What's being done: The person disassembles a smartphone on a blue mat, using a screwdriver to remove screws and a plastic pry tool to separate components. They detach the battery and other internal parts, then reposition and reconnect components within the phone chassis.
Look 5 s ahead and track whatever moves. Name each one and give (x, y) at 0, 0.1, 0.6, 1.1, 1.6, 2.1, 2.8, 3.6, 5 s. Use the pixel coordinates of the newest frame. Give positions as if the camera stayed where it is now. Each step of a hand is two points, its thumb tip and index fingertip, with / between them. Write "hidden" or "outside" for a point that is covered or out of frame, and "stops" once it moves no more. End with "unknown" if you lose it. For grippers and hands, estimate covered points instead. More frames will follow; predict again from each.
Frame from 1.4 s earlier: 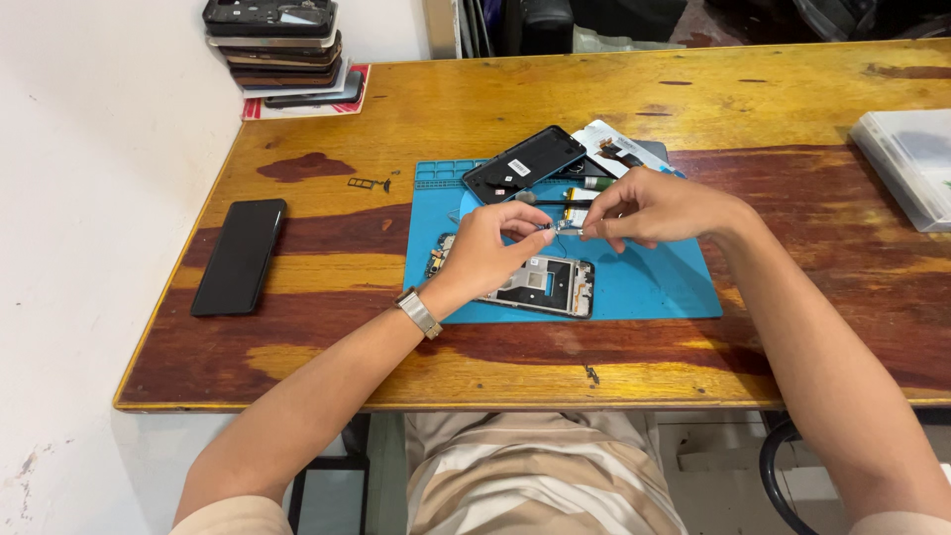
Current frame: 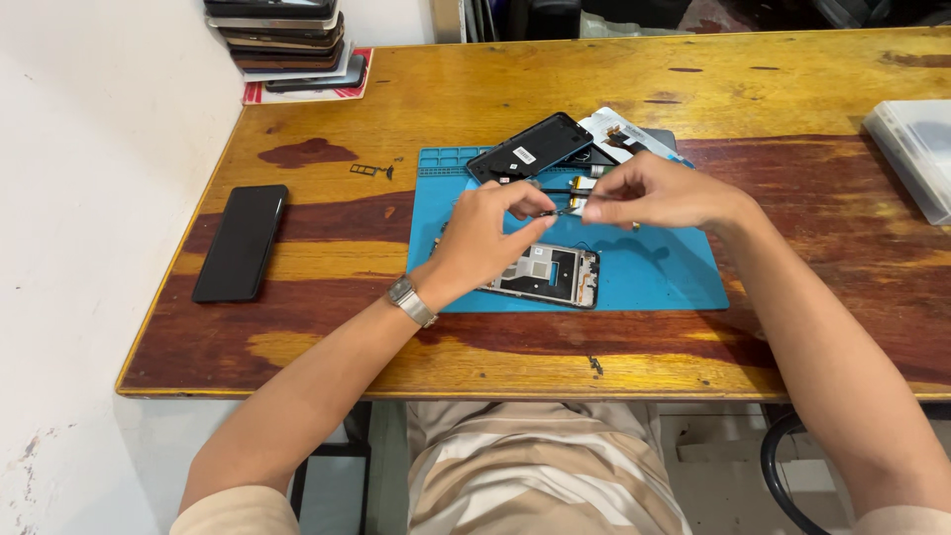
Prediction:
open smartphone chassis: (523, 270) (523, 270) (523, 270) (550, 270) (560, 265) (560, 265) (560, 265) (564, 261) (556, 252)
small circuit board: (563, 213) (559, 210) (560, 204) (563, 187) (538, 195) (536, 194) (537, 194) (561, 216) (561, 216)
red-handled metal pry tool: (585, 198) (597, 204) (594, 190) (597, 169) (595, 179) (585, 185) (580, 189) (590, 197) (610, 210)
left hand: (551, 224)/(547, 211) (544, 220)/(540, 209) (505, 282)/(519, 190) (518, 306)/(510, 239) (543, 241)/(526, 202) (532, 205)/(526, 205) (529, 200)/(526, 208) (533, 280)/(526, 221) (537, 267)/(525, 226)
right hand: (586, 219)/(593, 229) (586, 235)/(592, 234) (578, 205)/(581, 213) (583, 186)/(589, 196) (565, 202)/(562, 193) (562, 196)/(552, 188) (561, 202)/(552, 196) (578, 206)/(579, 206) (604, 215)/(598, 226)

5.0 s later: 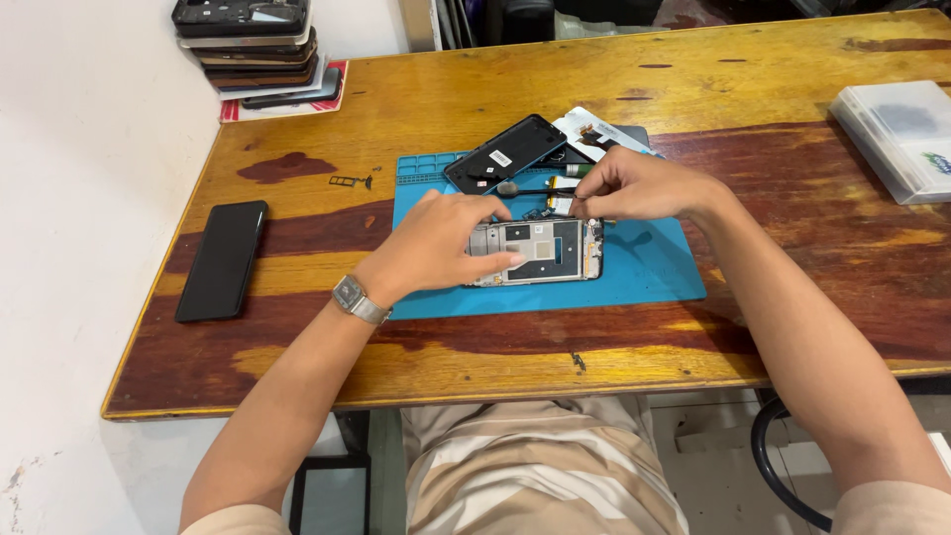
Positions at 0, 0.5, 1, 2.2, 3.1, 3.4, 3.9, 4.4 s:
left hand: (514, 267)/(502, 227) (523, 234)/(514, 228) stops
right hand: (580, 212)/(576, 223) (573, 224)/(576, 235) (586, 229)/(568, 229) (565, 223)/(592, 238) (576, 231)/(576, 236) (572, 232)/(581, 239) (583, 233)/(572, 233) (570, 233)/(588, 238)

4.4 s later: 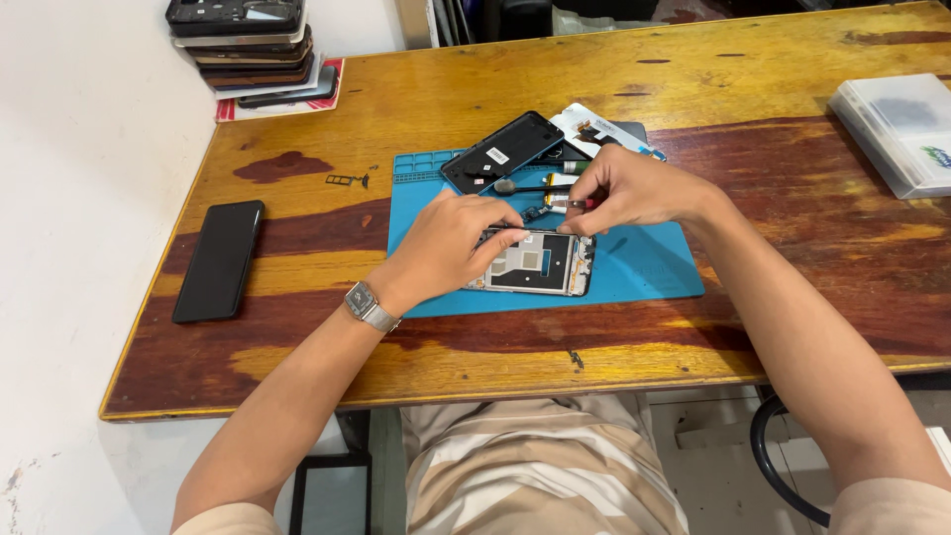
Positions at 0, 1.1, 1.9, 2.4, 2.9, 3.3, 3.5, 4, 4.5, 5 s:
red-handled metal pry tool: (581, 204) hidden hidden (598, 155) (609, 196) (625, 171) (609, 226) (597, 252) (602, 248) (607, 245)
left hand: (520, 239)/(513, 229) (526, 242)/(513, 228) (525, 308)/(523, 234) (519, 308)/(515, 232) (547, 303)/(552, 241) (538, 304)/(538, 252) (534, 299)/(532, 245) stops
right hand: (568, 231)/(585, 235) (567, 206)/(556, 223) (543, 219)/(552, 222) (604, 160)/(603, 156) (605, 157)/(605, 174) (619, 135)/(614, 181) (600, 231)/(592, 231) (599, 265)/(585, 262) (597, 268)/(583, 264) (593, 273)/(585, 267)

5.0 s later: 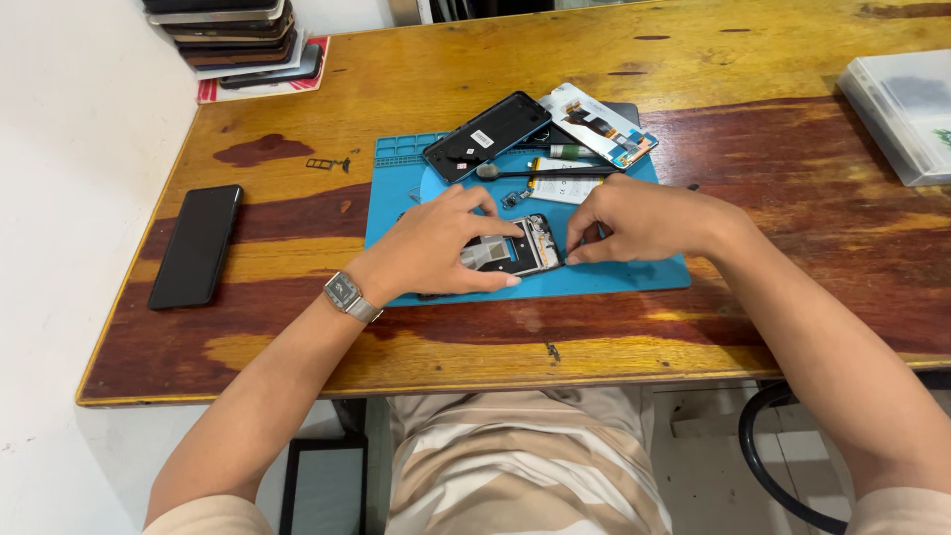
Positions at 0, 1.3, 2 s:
right hand: (575, 264)/(569, 258) (563, 264)/(588, 256) (566, 265)/(586, 255)

